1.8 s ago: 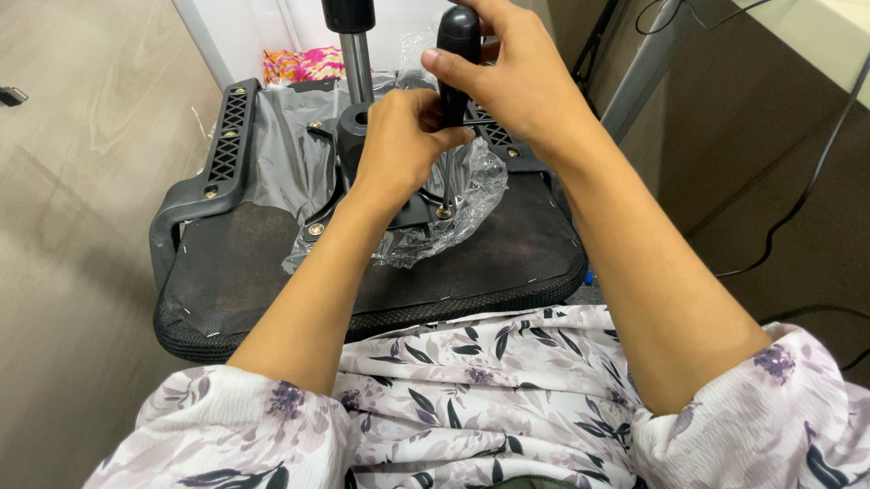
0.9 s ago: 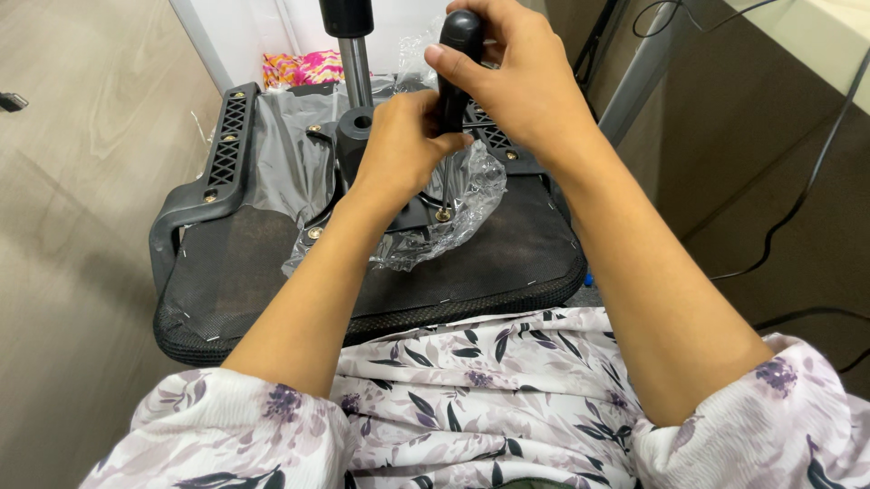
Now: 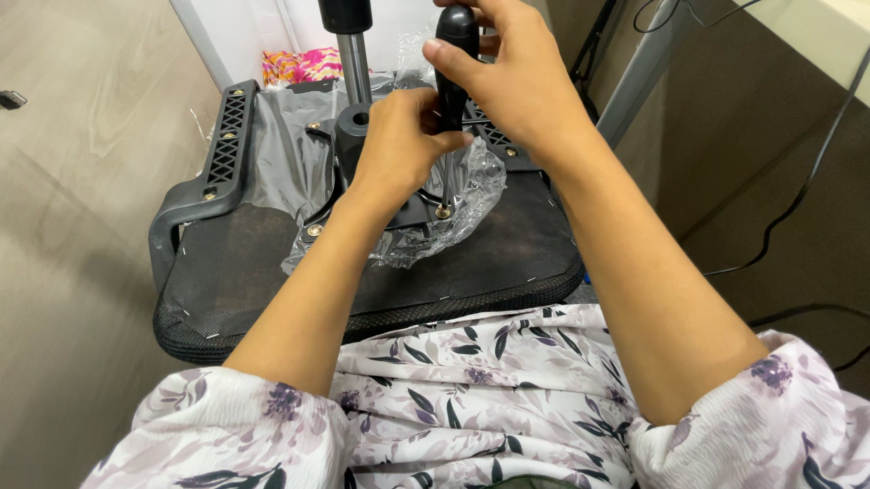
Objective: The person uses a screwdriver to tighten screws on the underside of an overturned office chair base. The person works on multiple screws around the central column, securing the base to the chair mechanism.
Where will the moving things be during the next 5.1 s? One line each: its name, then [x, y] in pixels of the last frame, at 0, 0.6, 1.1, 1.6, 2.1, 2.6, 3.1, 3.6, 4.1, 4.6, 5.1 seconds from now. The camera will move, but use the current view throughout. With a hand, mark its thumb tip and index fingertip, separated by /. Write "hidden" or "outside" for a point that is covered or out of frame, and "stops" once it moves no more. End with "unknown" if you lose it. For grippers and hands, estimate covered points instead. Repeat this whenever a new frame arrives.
left hand: [467, 140]/[447, 123] [462, 134]/[459, 114] [482, 141]/[435, 134] [475, 124]/[467, 112] [477, 127]/[465, 123] [468, 128]/[459, 126] [467, 128]/[452, 117] [471, 133]/[458, 110] [458, 132]/[462, 111] stops
right hand: [436, 51]/[446, 6] [468, 42]/[469, 0] [438, 59]/[468, 7] [447, 44]/[480, 8] [448, 45]/[483, 10] [456, 48]/[483, 7] [446, 46]/outside [461, 51]/outside [464, 47]/outside [458, 46]/outside [453, 42]/outside

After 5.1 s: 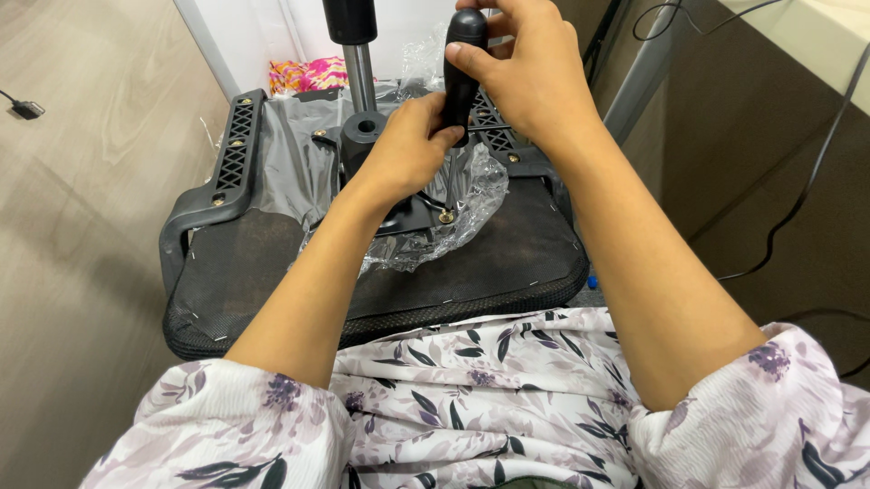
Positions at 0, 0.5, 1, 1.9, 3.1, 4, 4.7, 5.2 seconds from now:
left hand: [458, 131]/[459, 117] [477, 137]/[448, 125] [466, 136]/[464, 119] [468, 129]/[462, 111] [474, 136]/[449, 123] [481, 144]/[440, 131] [477, 134]/[453, 121] [473, 130]/[455, 121]
right hand: [454, 49]/[467, 3] [438, 51]/[458, 4] [465, 51]/[466, 5] [455, 62]/[451, 10] [444, 57]/[463, 7] [440, 69]/outside [450, 70]/[485, 20] [454, 66]/[479, 13]

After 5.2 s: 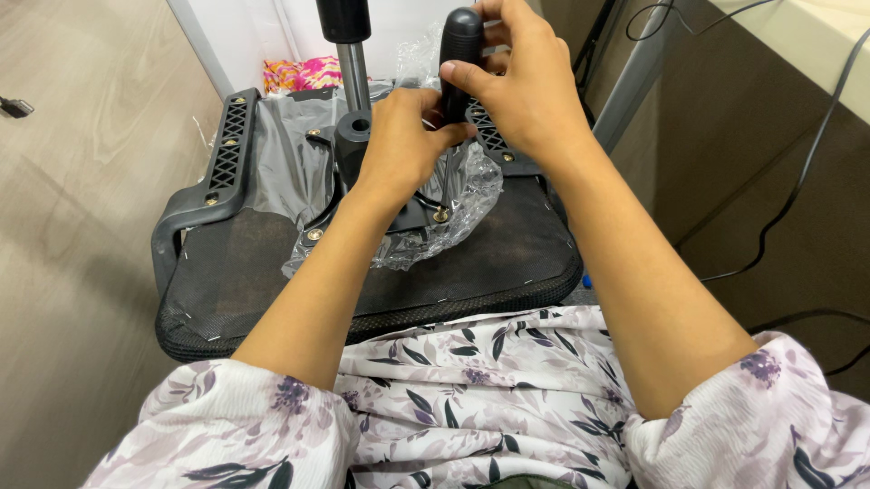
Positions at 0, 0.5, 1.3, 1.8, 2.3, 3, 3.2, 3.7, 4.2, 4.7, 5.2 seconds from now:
black-handled screwdriver: [454, 98] [461, 106] [528, 210] [526, 210] stops
brass screw: [440, 213] [442, 216] [446, 212] hidden hidden hidden [404, 233] stops
left hand: [469, 131]/[451, 123] [471, 139]/[451, 129] [446, 220]/[448, 208] [452, 213]/[438, 205] [449, 210]/[438, 208] [422, 202]/[405, 212] [401, 233]/[391, 229] [445, 240]/[436, 225] [491, 256]/[481, 243] [446, 219]/[440, 215] [426, 229]/[432, 225]
right hand: [450, 67]/[475, 15] [442, 78]/[459, 26] [586, 195]/[576, 211] [578, 192]/[574, 212] [574, 192]/[573, 213] [574, 192]/[575, 212] [572, 193]/[573, 213] [577, 192]/[571, 213] [575, 194]/[578, 213] stops

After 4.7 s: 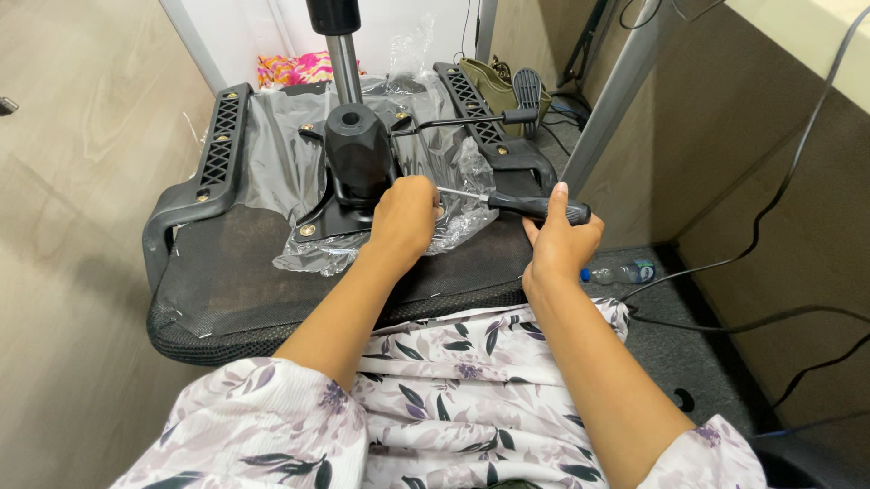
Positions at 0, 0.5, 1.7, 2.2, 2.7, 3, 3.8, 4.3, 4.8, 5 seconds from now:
black-handled screwdriver: [514, 202] [513, 204] [350, 125] [319, 132] [311, 130] [308, 130] [295, 134] [296, 134] [305, 128] [295, 139]
brass washer: [439, 212] hidden [417, 230] stops
left hand: [440, 212]/[434, 208] [420, 222]/[426, 218] [326, 258]/[323, 251] stops
right hand: [563, 187]/[569, 203] [563, 188]/[568, 205] [323, 64]/[368, 37] [278, 87]/[317, 49] [263, 87]/[304, 49] [262, 91]/[301, 48] [237, 108]/[273, 49] [248, 104]/[274, 53] [274, 100]/[282, 56] [275, 126]/[263, 86]

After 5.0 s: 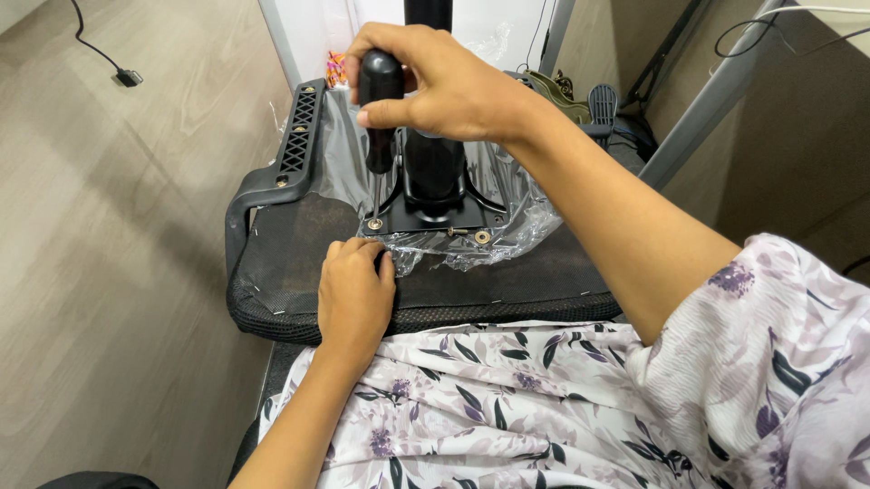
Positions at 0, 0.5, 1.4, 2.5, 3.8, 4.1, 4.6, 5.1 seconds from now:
black-handled screwdriver: [379, 139] [379, 134] [374, 133] [375, 129] [373, 133] [366, 128] [364, 129] [352, 128]
left hand: [386, 255]/[383, 247] [352, 197]/[353, 172] [372, 169]/[371, 140] [377, 166]/[382, 140] [375, 152]/[386, 136] [376, 151]/[368, 126] [381, 150]/[353, 147] [376, 147]/[351, 145]
right hand: [364, 124]/[358, 85] [350, 110]/[360, 69] [340, 105]/[355, 68] [347, 104]/[357, 56] [337, 73]/[394, 60] [339, 82]/[362, 50] [339, 96]/[343, 59] [307, 74]/[366, 37]

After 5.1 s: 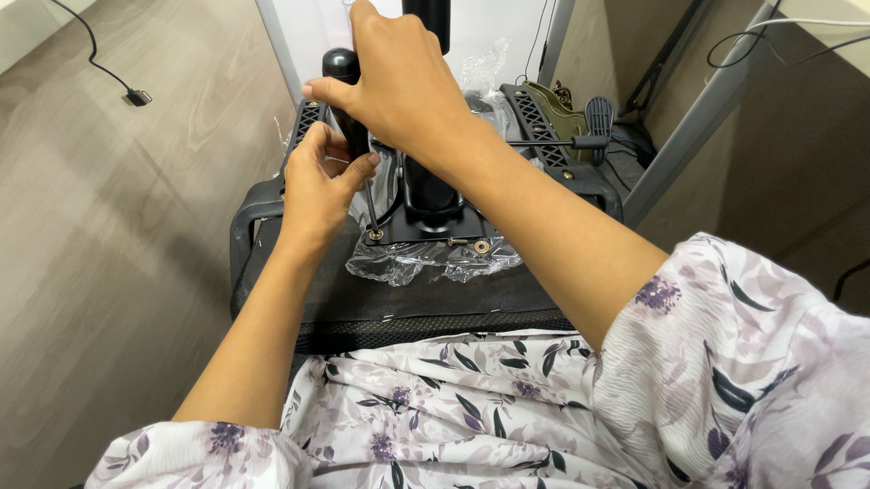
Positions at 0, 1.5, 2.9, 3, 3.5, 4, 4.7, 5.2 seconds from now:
left hand: [379, 156]/[354, 154] [370, 148]/[372, 125] [373, 153]/[361, 133] [376, 155]/[371, 141] [374, 155]/[373, 133] [377, 155]/[376, 135] stops
right hand: [309, 86]/[368, 48] [364, 88]/[344, 57] [317, 87]/[325, 44] [321, 87]/[358, 43] [343, 95]/[334, 59] [314, 94]/[366, 54] [323, 95]/[373, 61] [338, 97]/[326, 53]

